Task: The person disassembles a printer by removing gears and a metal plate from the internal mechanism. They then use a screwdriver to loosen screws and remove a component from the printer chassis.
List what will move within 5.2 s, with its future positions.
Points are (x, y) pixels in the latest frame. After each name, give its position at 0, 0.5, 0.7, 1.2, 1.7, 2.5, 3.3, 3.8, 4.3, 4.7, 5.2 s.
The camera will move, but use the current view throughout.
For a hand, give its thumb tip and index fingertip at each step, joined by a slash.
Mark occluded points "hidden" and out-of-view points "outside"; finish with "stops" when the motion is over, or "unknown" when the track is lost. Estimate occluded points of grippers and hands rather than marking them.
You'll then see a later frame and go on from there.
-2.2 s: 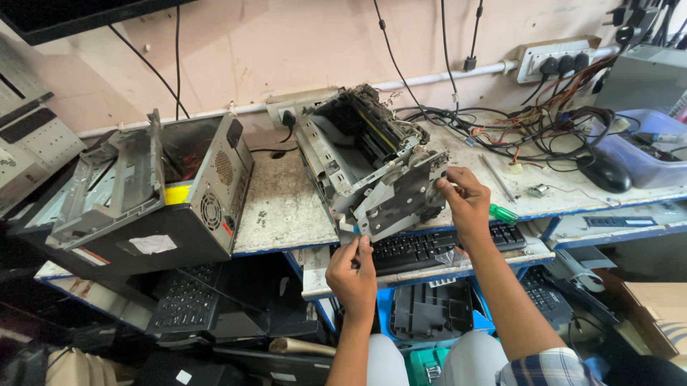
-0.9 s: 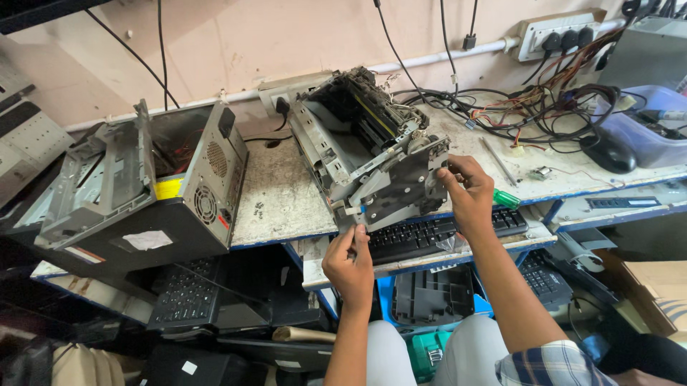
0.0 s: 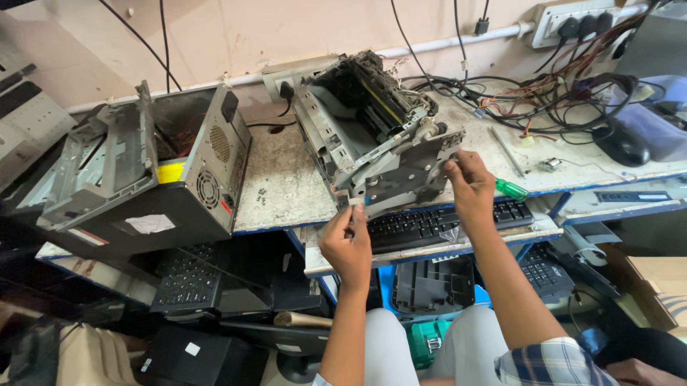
green-handled screwdriver: (501, 186) (501, 186) (501, 186) (501, 186) (501, 186) (501, 186) (501, 186) (501, 186) (501, 186) (501, 186) (485, 185)
left hand: (360, 209)/(357, 206) (362, 213)/(360, 211) (361, 214)/(356, 213) (357, 212)/(332, 192) (356, 210)/(334, 194) (357, 211)/(336, 193) (418, 178)/(379, 157) (402, 165)/(375, 166) (412, 197)/(373, 165) (414, 194)/(374, 165) (411, 191)/(372, 165)
right hand: (447, 163)/(448, 152) (442, 163)/(446, 148) (441, 162)/(448, 150) (441, 162)/(430, 160) (441, 158)/(436, 169) (436, 160)/(436, 149) (434, 167)/(435, 156) (432, 178)/(434, 161) (433, 178)/(435, 165) (430, 180)/(432, 169) (478, 189)/(485, 178)

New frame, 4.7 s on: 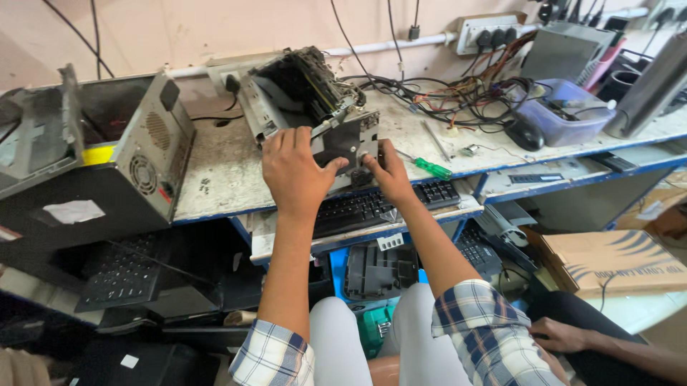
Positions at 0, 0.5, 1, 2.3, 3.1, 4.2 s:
green-handled screwdriver: (421, 163) (413, 161) (445, 128) (216, 235) (200, 205) (207, 195)
right hand: (366, 157)/(369, 148) (408, 166)/(414, 156) (449, 123)/(434, 128) (234, 222)/(215, 209) (221, 198)/(213, 197) (233, 197)/(217, 188)

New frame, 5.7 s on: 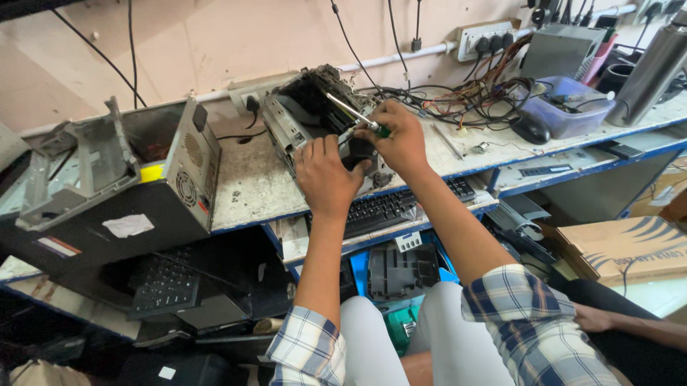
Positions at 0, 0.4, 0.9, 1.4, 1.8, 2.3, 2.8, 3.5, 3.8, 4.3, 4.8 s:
gray metal gear plate with black panel: (365, 159) (364, 154) (363, 152) (363, 152) (356, 158) (354, 153) (358, 142) (367, 149) (348, 142) (360, 145) (368, 146)
green-handled screwdriver: (366, 121) (374, 107) (364, 112) (364, 112) (360, 146) (353, 131) (373, 111) (548, 163) (620, 360) (500, 269) (449, 269)
left hand: (369, 164)/(337, 144) (369, 162)/(335, 142) (368, 161)/(332, 142) (370, 162)/(334, 143) (367, 161)/(334, 139) (370, 159)/(331, 137) (363, 156)/(332, 133) (363, 166)/(332, 143) (344, 170)/(313, 152) (360, 159)/(326, 137) (364, 164)/(331, 139)
right hand: (359, 136)/(363, 124) (356, 131)/(363, 118) (356, 133)/(360, 119) (356, 133)/(363, 120) (362, 133)/(358, 123) (360, 129)/(358, 119) (362, 116)/(365, 110) (547, 199)/(541, 176) (607, 353)/(618, 329) (491, 281)/(498, 285) (438, 281)/(439, 289)

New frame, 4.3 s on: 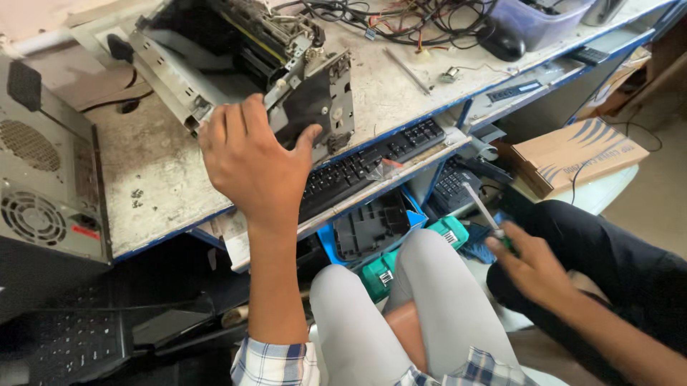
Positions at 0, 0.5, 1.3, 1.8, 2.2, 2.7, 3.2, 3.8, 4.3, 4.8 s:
gray metal gear plate with black panel: (312, 107) (325, 109) (335, 127) (329, 120) (322, 124) (326, 127) (329, 124) (436, 166) (411, 157) (380, 146)
green-handled screwdriver: (494, 226) (438, 236) (426, 142) (382, 122) (374, 125) (385, 120) (380, 116) hidden hidden hidden
left hand: (316, 127)/(257, 104) (323, 135)/(267, 107) (336, 141)/(273, 109) (321, 161)/(287, 119) (307, 185)/(284, 117) (299, 181)/(290, 119) (300, 178)/(287, 120) unknown
right hand: (486, 241)/(491, 242) (428, 252)/(429, 258) (400, 167)/(411, 157) (351, 143)/(366, 114) (354, 139)/(368, 117) (359, 138)/(371, 125) (355, 135)/(362, 120) (398, 161)/(404, 158) (419, 160)/(424, 159) (392, 148)/(396, 145)

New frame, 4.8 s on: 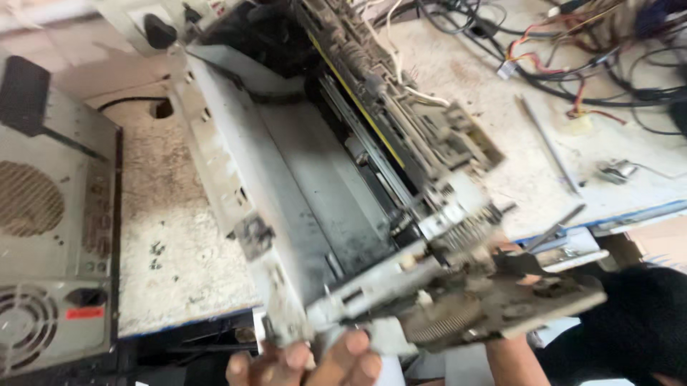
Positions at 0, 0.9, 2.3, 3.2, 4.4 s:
gray metal gear plate with black panel: (494, 311) (542, 292) (537, 170) stops
green-handled screwdriver: hidden hidden (482, 289) (500, 281) outside
black plastic gear: hidden (449, 267) (458, 254) (483, 245) outside
left hand: (374, 347)/(369, 340) (508, 366)/(505, 375) (402, 311)/(415, 292) (402, 285)/(402, 274) (432, 310)/(452, 305)
right hand: (483, 254)/(486, 242) outside (464, 259)/(462, 240) (467, 253)/(505, 228) outside/(649, 354)

